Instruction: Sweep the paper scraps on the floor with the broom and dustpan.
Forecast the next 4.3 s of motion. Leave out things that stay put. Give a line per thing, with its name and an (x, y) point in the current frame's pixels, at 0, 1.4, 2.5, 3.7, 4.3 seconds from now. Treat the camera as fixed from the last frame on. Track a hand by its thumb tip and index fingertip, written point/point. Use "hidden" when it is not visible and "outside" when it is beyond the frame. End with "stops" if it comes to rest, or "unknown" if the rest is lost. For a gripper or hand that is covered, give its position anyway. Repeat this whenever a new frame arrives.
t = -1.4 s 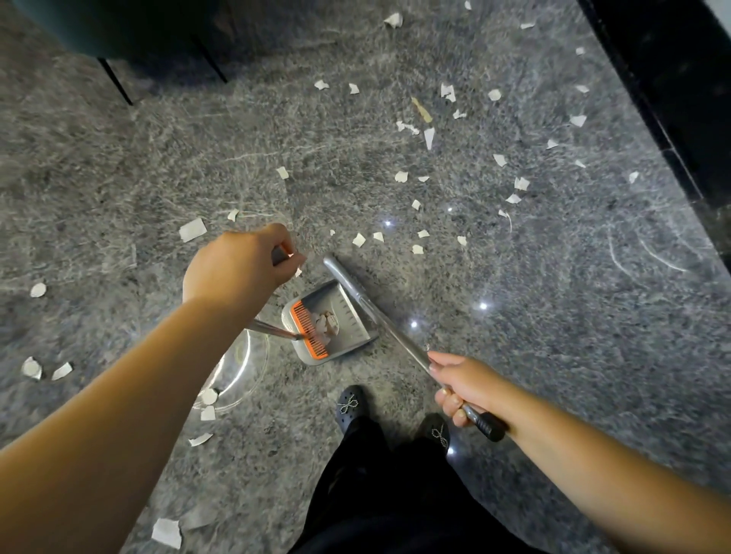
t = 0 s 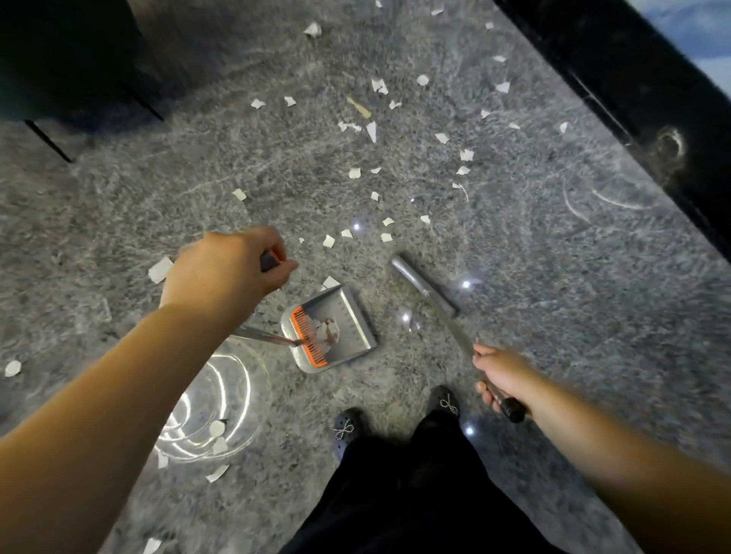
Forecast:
broom with metal handle: (445, 318) (347, 322) (289, 317) (281, 302) (264, 294)
gray dustpan with orange comb: (327, 329) (232, 365) (204, 338) (183, 349) (165, 367)
left hand: (293, 260)/(273, 262) (179, 304)/(161, 306) (143, 284)/(126, 293) (101, 301)/(88, 319) (29, 329)/(13, 348)
right hand: (476, 356)/(474, 341) (370, 375)/(379, 348) (330, 346)/(332, 327) (336, 325)/(323, 306) (320, 318)/(311, 299)

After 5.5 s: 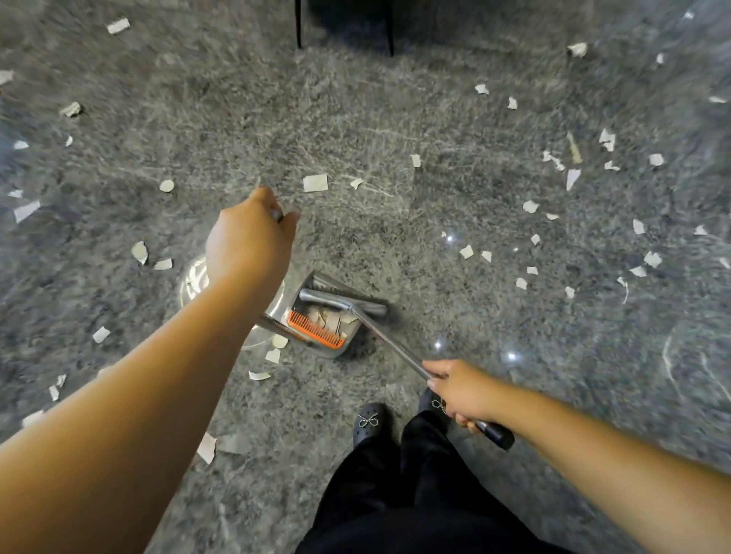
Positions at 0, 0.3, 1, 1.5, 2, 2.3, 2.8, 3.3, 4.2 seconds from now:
broom with metal handle: (383, 334) (383, 292) (362, 120) (332, 122) (303, 174) (310, 172) (403, 94) (467, 68) (411, 109)
gray dustpan with orange comb: (324, 319) (308, 309) (269, 124) (248, 98) (230, 125) (236, 127) (322, 66) (388, 30) (369, 43)
large rectangular paper scrap: (315, 183) (315, 183) (315, 183) (315, 183) (287, 160) (241, 122) (329, 64) (394, 29) (373, 41)
left hand: (292, 205)/(273, 214) (234, 210)/(218, 223) (222, 40)/(203, 46) (204, 21)/(186, 29) (201, 23)/(186, 31) (201, 22)/(187, 26) outside outside outside
right hand: (428, 377)/(419, 357) (425, 339)/(420, 320) (391, 148)/(390, 142) (359, 138)/(358, 137) (334, 195)/(334, 193) (336, 201)/(339, 196) (416, 129)/(420, 127) (479, 89)/(482, 93) (432, 128)/(430, 132)

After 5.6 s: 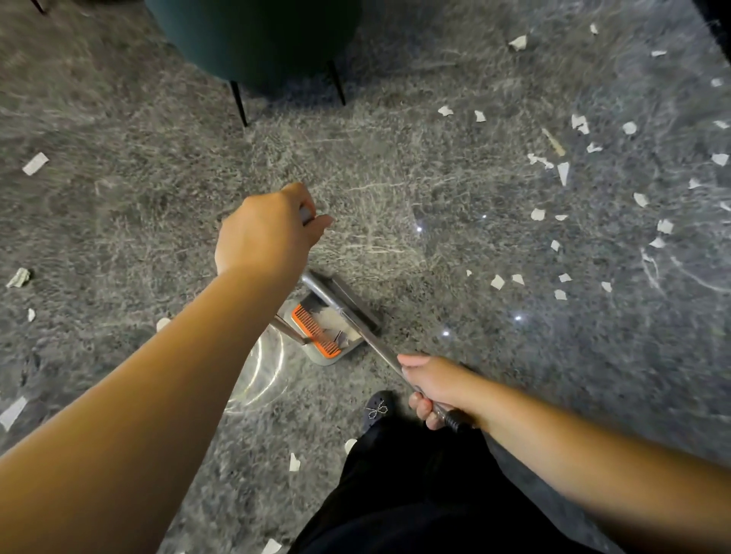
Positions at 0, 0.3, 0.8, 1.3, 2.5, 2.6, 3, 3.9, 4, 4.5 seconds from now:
broom with metal handle: (368, 334) (398, 324) (555, 290) (715, 301) (647, 287) (620, 285) (550, 282) (556, 262) (544, 262) (468, 253)
gray dustpan with orange comb: (324, 327) (354, 306) (490, 260) (594, 247) (603, 226) (590, 228) (549, 234) (467, 208) (464, 208) (441, 209)
left hand: (326, 209)/(302, 211) (346, 205)/(325, 207) (505, 184)/(483, 175) (644, 152)/(625, 143) (620, 142)/(601, 134) (610, 142)/(591, 134) (606, 141)/(587, 133) (488, 98)/(468, 95) (483, 101)/(464, 97) (468, 113)/(449, 109)
right hand: (404, 365)/(393, 353) (432, 352)/(420, 338) (571, 346)/(566, 325) (724, 348)/(718, 336) (670, 331)/(658, 319) (644, 332)/(634, 318) (576, 330)/(558, 319) (576, 304)/(573, 294) (566, 303)/(561, 294) (505, 293)/(493, 283)

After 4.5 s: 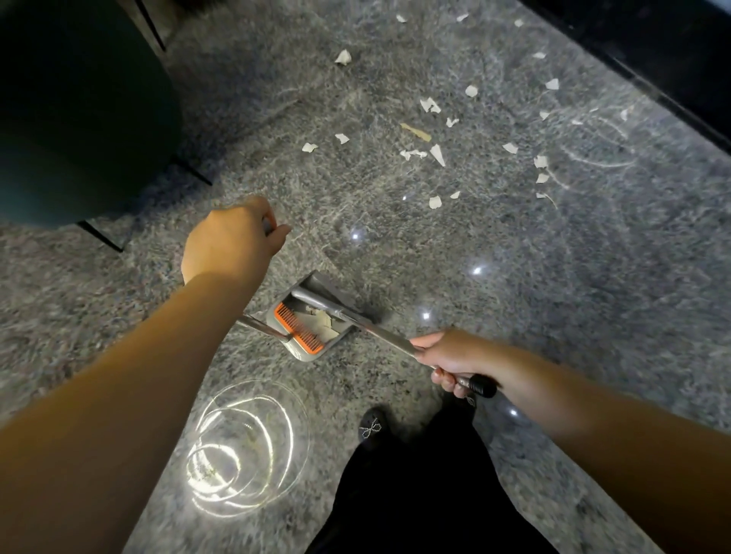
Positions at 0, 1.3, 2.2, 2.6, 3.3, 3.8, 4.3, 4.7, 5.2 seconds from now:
broom with metal handle: (368, 327) (529, 122) (464, 117) (477, 75) outside outside (438, 27) (410, 25) outside
gray dustpan with orange comb: (310, 322) (452, 91) (434, 64) (413, 37) outside outside outside outside outside
tan paper strip: (417, 133) (417, 133) (417, 133) (417, 133) (417, 133) (417, 133) (384, 153) hidden hidden
long pointed paper scrap: (437, 154) (437, 154) (437, 154) (437, 154) (437, 154) (437, 154) (402, 161) hidden hidden
left hand: (286, 222)/(264, 228) (441, 10)/(424, 13) outside outside outside outside outside outside outside
right hand: (416, 353)/(405, 340) (554, 152)/(544, 154) (492, 137)/(484, 141) (497, 99)/(492, 104) (520, 19)/(512, 29) (503, 10)/(498, 29) (461, 40)/(452, 46) (439, 36)/(428, 45) (411, 12)/(409, 21)

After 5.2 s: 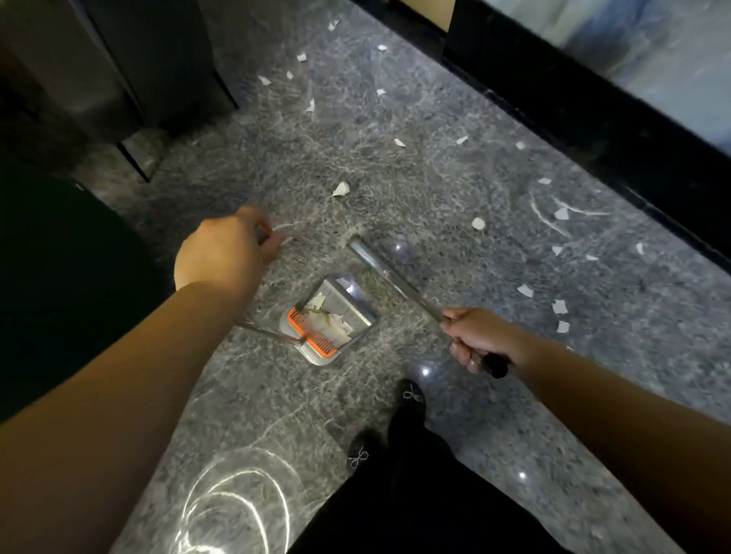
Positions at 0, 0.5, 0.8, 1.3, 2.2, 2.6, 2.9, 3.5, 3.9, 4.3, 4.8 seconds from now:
broom with metal handle: (409, 291) (370, 257) (344, 265) (285, 300) (335, 215) (303, 245) (275, 267) (311, 202) (352, 125) (368, 96) (337, 121)
gray dustpan with orange comb: (326, 322) (253, 287) (240, 280) (203, 293) (226, 224) (221, 237) (205, 259) (234, 206) (285, 113) (303, 85) (294, 88)
crumpled white paper scrap: (340, 190) (340, 190) (340, 190) (340, 190) (340, 190) (340, 190) (340, 190) (340, 190) (340, 190) (340, 190) (299, 83)
left hand: (286, 230)/(268, 234) (212, 201)/(193, 208) (207, 193)/(189, 198) (186, 203)/(169, 207) (186, 149)/(169, 153) (186, 154)/(168, 159) (177, 171)/(159, 177) (181, 133)/(165, 138) (249, 44)/(235, 50) (281, 6)/(268, 11) (278, 6)/(265, 13)
right hand: (444, 326)/(438, 313) (401, 278)/(399, 275) (377, 279)/(378, 272) (323, 315)/(314, 310) (365, 230)/(366, 225) (338, 258)/(340, 254) (315, 270)/(315, 266) (342, 225)/(344, 219) (378, 143)/(378, 144) (390, 108)/(391, 111) (366, 130)/(363, 137)

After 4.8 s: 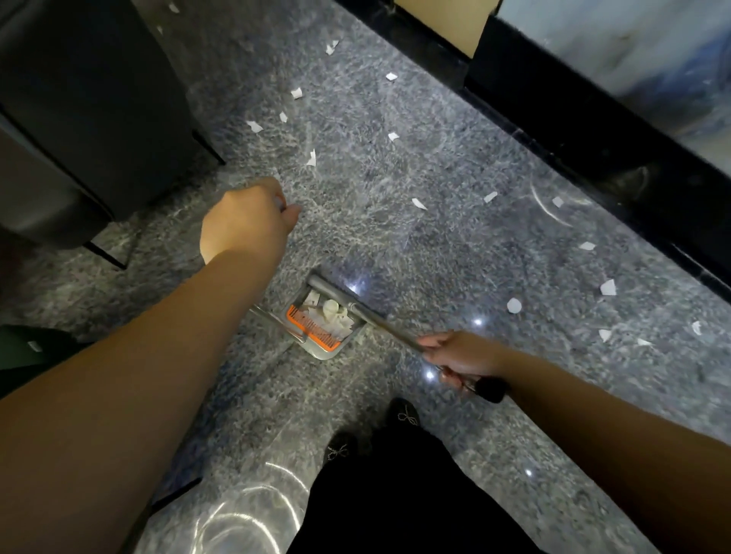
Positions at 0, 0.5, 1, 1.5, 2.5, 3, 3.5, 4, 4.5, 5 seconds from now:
broom with metal handle: (379, 321) (441, 367) (623, 389) (705, 355) (686, 365) outside outside outside outside outside
gray dustpan with orange comb: (323, 319) (376, 364) (558, 355) (643, 318) (667, 295) outside outside outside outside outside
left hand: (295, 200)/(274, 208) (353, 259)/(330, 262) (571, 257)/(547, 254) (697, 226)/(673, 218) (714, 225)/(700, 219) outside outside outside outside outside
right hand: (426, 352)/(416, 341) (472, 427)/(460, 402) (637, 455)/(624, 427) (723, 409)/(710, 405) (685, 422)/(685, 415) outside outside outside outside outside

